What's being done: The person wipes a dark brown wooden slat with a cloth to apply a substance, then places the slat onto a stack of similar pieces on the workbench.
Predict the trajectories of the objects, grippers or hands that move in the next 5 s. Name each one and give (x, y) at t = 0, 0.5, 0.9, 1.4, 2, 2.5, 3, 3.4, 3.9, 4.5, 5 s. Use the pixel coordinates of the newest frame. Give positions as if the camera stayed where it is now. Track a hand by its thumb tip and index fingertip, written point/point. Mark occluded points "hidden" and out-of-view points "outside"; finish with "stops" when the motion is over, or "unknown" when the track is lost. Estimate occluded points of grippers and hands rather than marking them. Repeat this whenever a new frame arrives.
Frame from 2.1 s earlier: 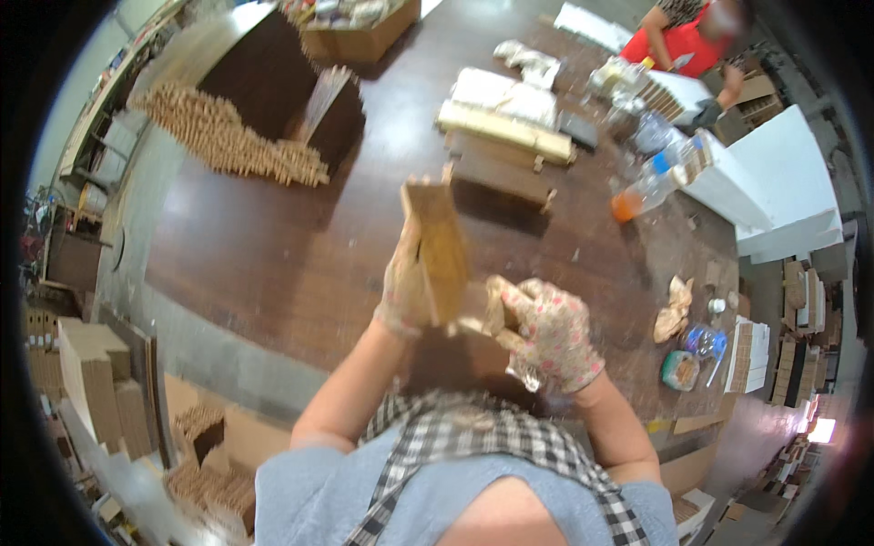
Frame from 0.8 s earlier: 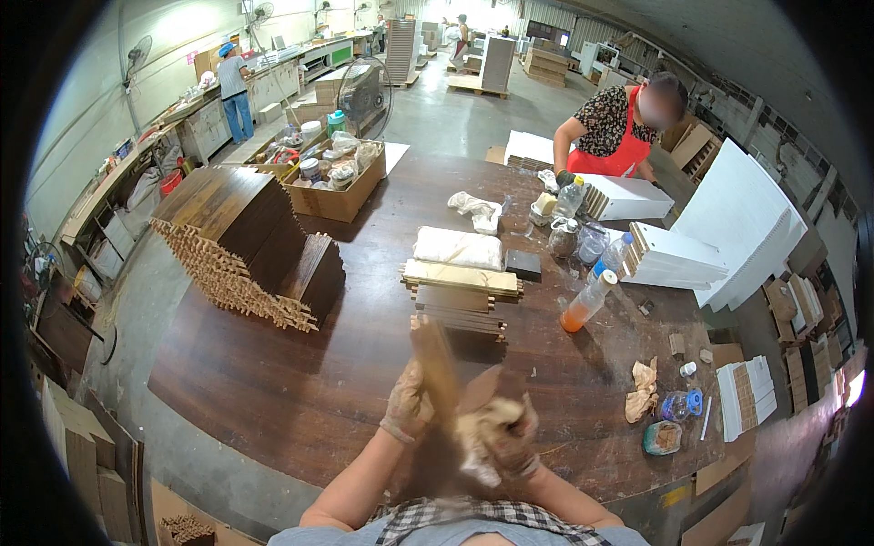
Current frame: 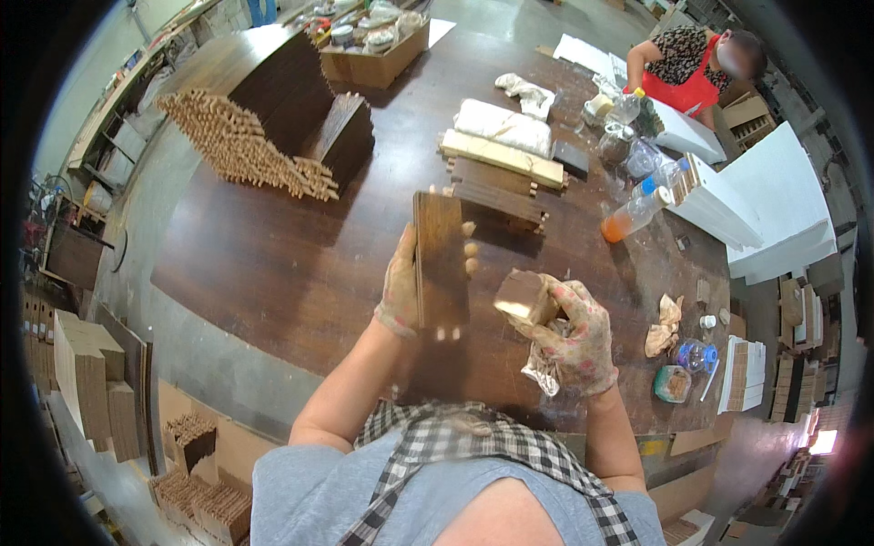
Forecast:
dark brown wooden slat with dowels: (441, 259) (437, 266) (448, 274) (486, 331) (461, 288) (458, 293) (454, 286) (470, 280) (458, 272) (456, 286) (482, 318)
yellow sponge with brown sandpaper: (524, 299) (471, 330) (532, 287) (557, 178) (491, 312) (499, 286) (533, 324) (556, 350) stops
crumpled white cloth: (542, 366) (518, 397) (529, 372) (531, 236) (521, 371) (517, 356) (535, 360) (466, 340) (491, 380) (465, 369) (477, 282)
left hand: (409, 224)/(463, 225) (404, 227)/(455, 224) (413, 236)/(466, 232) (464, 283)/(507, 297) (434, 253)/(475, 254) (424, 252)/(469, 262) (422, 250)/(463, 257) (454, 248)/(496, 258) (422, 239)/(471, 244) (425, 252)/(466, 261) (456, 266)/(492, 268)
right hand: (526, 327)/(540, 282) (492, 357)/(493, 309) (526, 319)/(549, 267) (536, 189)/(569, 166) (506, 336)/(508, 298) (505, 311)/(516, 278) (539, 314)/(545, 306) (459, 286)/(470, 287) (470, 333)/(462, 321) (467, 361)/(467, 347) (480, 273)/(488, 265)

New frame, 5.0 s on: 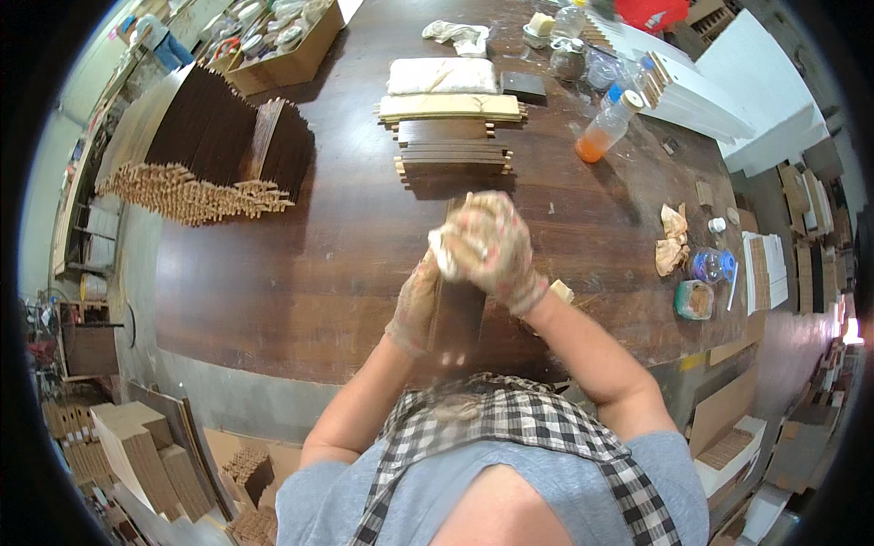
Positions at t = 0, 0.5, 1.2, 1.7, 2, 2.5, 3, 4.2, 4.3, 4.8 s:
dark brown wooden slat with dowels: (459, 289) (422, 255) (261, 132) (255, 136) stops
yellow sponge with brown sandpaper: (561, 292) (561, 292) (561, 292) (561, 292) (545, 308) (563, 269) (571, 250) (533, 234) (521, 240) (538, 217)
crumpled white cloth: (444, 251) (464, 311) (516, 295) (596, 323) (557, 331) (558, 319) (563, 310) (564, 307) (561, 311) (562, 283)
dark brown wooden slat with dowels: hidden hidden (456, 173) (456, 173) (456, 173) (456, 173) (462, 196) (481, 291) (484, 295) (472, 290)
left hand: (420, 240)/(461, 229) (404, 228)/(432, 222) (274, 138)/(257, 117) (470, 276)/(483, 257) (478, 282)/(490, 264) (458, 222)/(457, 187) (454, 223)/(464, 186) (453, 261)/(479, 233) (468, 268)/(488, 231) (447, 260)/(474, 228)
right hand: (445, 240)/(451, 229) (466, 296)/(468, 287) (513, 283)/(519, 276) (602, 304)/(598, 286) (551, 315)/(539, 288) (554, 289)/(549, 265) (572, 271)/(548, 262) (548, 267)/(554, 220) (540, 273)/(542, 224) (547, 243)/(554, 208)

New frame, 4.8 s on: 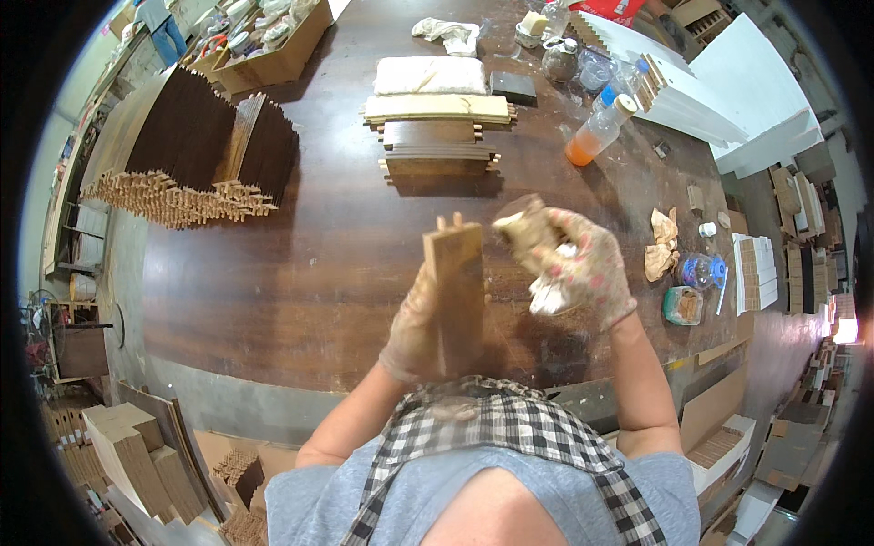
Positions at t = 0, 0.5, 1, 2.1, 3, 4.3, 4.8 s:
yellow sponge with brown sandpaper: (526, 229) (451, 329) (510, 291) (457, 324) (490, 325) (517, 239) (484, 254)
crumpled white cloth: (549, 293) (508, 375) (546, 343) (508, 372) (533, 372) (546, 307) (525, 322)
dark brown wooden slat with dowels: (457, 300) (427, 262) (415, 252) (400, 269) (411, 264) (454, 298) (449, 300)
left hand: (432, 271)/(460, 236) (378, 230)/(435, 224) (370, 225)/(409, 208) (359, 236)/(405, 220) (367, 232)/(420, 214) (419, 269)/(468, 264) (433, 284)/(455, 237)
right hand: (535, 253)/(543, 217) (484, 345)/(473, 307) (532, 313)/(534, 277) (487, 342)/(477, 305) (512, 352)/(501, 307) (531, 263)/(537, 224) (507, 276)/(507, 238)

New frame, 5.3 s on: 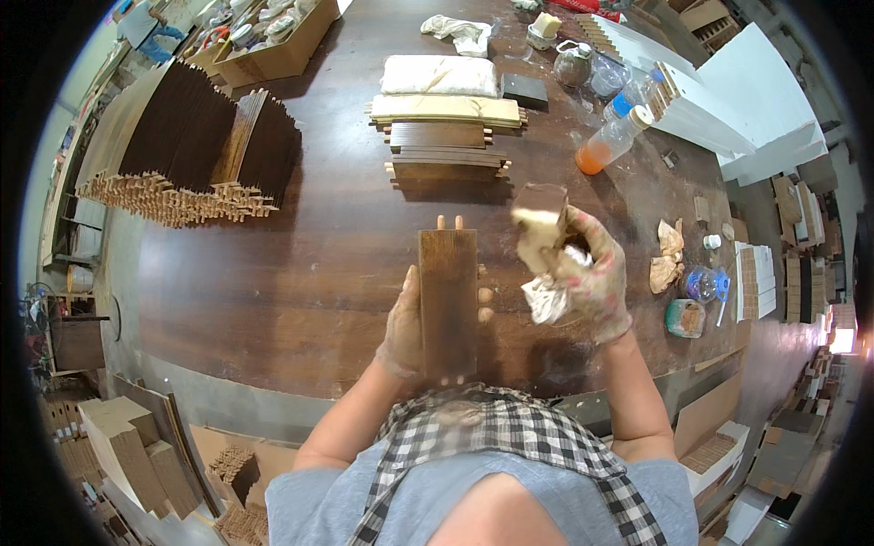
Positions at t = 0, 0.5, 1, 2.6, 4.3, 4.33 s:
yellow sponge with brown sandpaper: (541, 227) (514, 167) (410, 297) (527, 163) (410, 261) (417, 239)
crumpled white cloth: (546, 299) (505, 226) (444, 367) (500, 202) (439, 324) (442, 303)
dark brown wooden slat with dowels: (449, 303) (467, 320) (460, 272) (460, 309) (464, 348) (460, 341)
left hand: (406, 266)/(470, 267) (439, 274)/(487, 271) (432, 243)/(464, 249) (437, 260)/(480, 266) (425, 276)/(465, 268) (427, 277)/(469, 271)
right hand: (543, 257)/(555, 215) (506, 181)/(531, 167) (433, 335)/(437, 319) (552, 156)/(528, 146) (425, 269)/(447, 229) (431, 252)/(452, 215)

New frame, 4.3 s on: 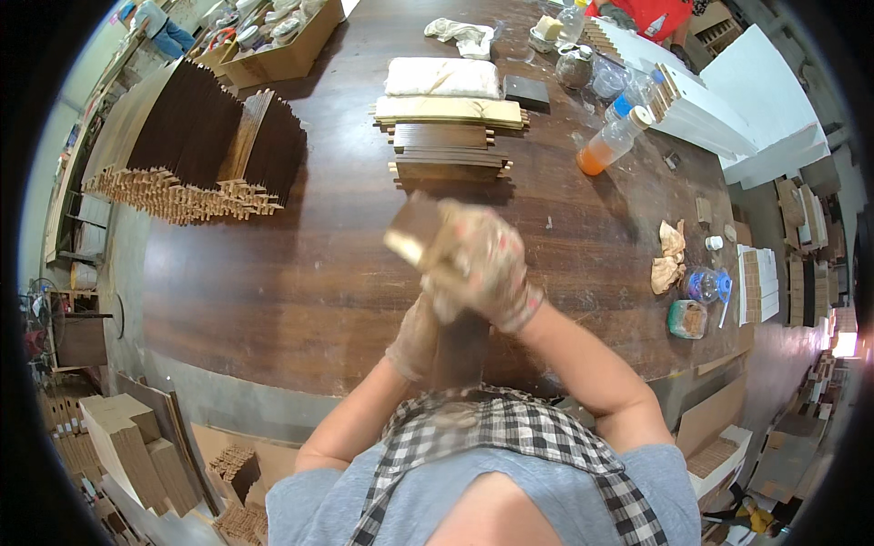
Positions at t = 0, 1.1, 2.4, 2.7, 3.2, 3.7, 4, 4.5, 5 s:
yellow sponge with brown sandpaper: (419, 236) (512, 247) (523, 260) (546, 264) (562, 269) (557, 278) (541, 287) (477, 278) (470, 263)
crumpled white cloth: (442, 300) (510, 312) (518, 315) (535, 320) (550, 321) (549, 338) (541, 351) (510, 351) (494, 326)
dark brown wooden slat with dowels: (460, 339) (420, 288) (239, 131) stops
dark brown wooden slat with dowels: hidden (456, 174) (456, 174) (458, 185) (441, 286) (423, 306) (407, 320) (437, 333) (430, 326)
small stack of dark brown slats: hidden (454, 159) (454, 159) (468, 167) (447, 218) stops
left hand: (429, 275)/(471, 270) (380, 261)/(425, 251) (396, 168)/(406, 127) (448, 184)/(459, 155) (448, 303)/(451, 247) (428, 331)/(415, 278) (385, 289)/(415, 280) (402, 313)/(438, 289) (390, 297)/(440, 278)
right hand: (433, 250)/(454, 213) (504, 273)/(515, 237) (511, 282)/(524, 254) (534, 284)/(549, 255) (552, 284)/(564, 260) (546, 300)/(557, 271) (531, 314)/(544, 271) (478, 315)/(487, 260) (472, 280)/(488, 240)

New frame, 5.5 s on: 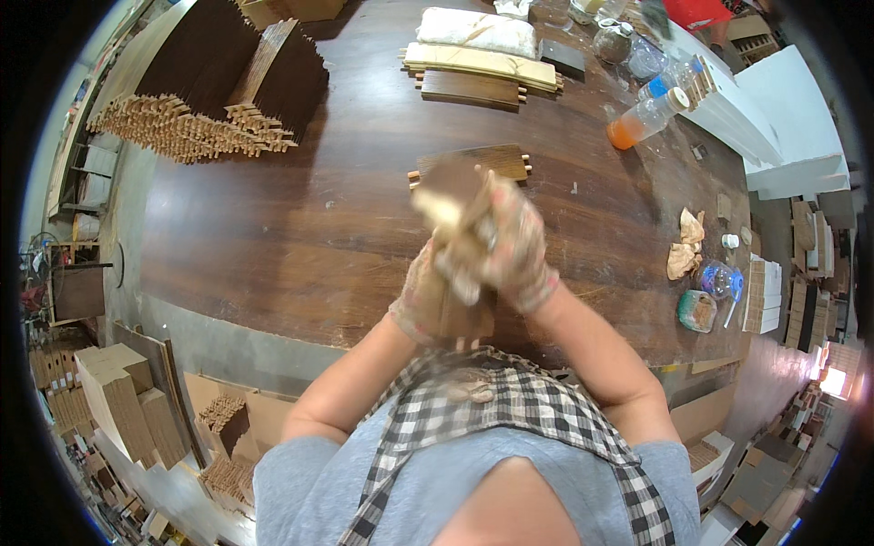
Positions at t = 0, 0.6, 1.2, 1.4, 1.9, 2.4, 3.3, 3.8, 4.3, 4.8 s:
yellow sponge with brown sandpaper: (453, 205) (419, 299) (559, 190) (558, 188) (565, 196) (566, 195) (618, 164) (472, 209) (474, 259) (538, 263)
crumpled white cloth: (462, 278) (444, 356) (578, 258) (579, 264) (588, 273) (586, 271) (609, 246) (477, 298) (467, 325) (527, 341)
dark brown wooden slat with dowels: (462, 287) (449, 220) (503, 301) (503, 301) (508, 307) (507, 306) (481, 267) (465, 276) (462, 214) (442, 227)
left hand: (437, 234)/(484, 226) (417, 191)/(469, 192) (480, 328)/(486, 264) (485, 322)/(485, 263) (488, 325)/(489, 269) (495, 318)/(490, 268) (443, 237)/(503, 242) (442, 236)/(491, 226) (422, 216)/(488, 216) (395, 202)/(457, 188)
right hand: (439, 250)/(479, 172) (429, 326)/(441, 242) (576, 199)/(569, 169) (576, 203)/(569, 167) (587, 211)/(581, 171) (586, 210)/(576, 171) (614, 198)/(611, 160) (466, 256)/(498, 179) (463, 308)/(495, 226) (519, 306)/(541, 235)

